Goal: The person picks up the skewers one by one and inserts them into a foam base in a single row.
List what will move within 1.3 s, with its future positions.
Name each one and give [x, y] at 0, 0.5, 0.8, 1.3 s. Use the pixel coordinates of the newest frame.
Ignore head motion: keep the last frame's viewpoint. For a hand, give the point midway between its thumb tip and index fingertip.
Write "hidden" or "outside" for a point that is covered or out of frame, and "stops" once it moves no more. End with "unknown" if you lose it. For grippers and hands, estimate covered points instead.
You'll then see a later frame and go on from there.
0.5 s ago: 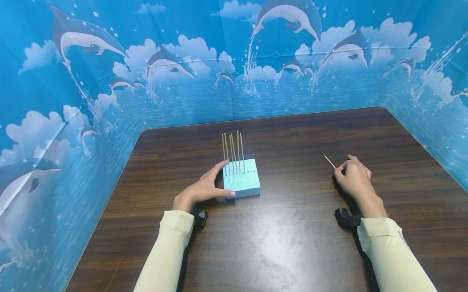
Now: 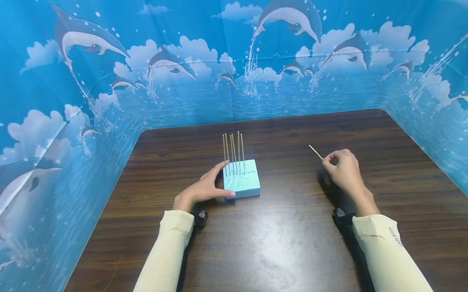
thin wooden skewer: [326, 163] [285, 154] [264, 144] [251, 145]
right hand: [321, 162] [280, 142] [264, 139] [251, 141]

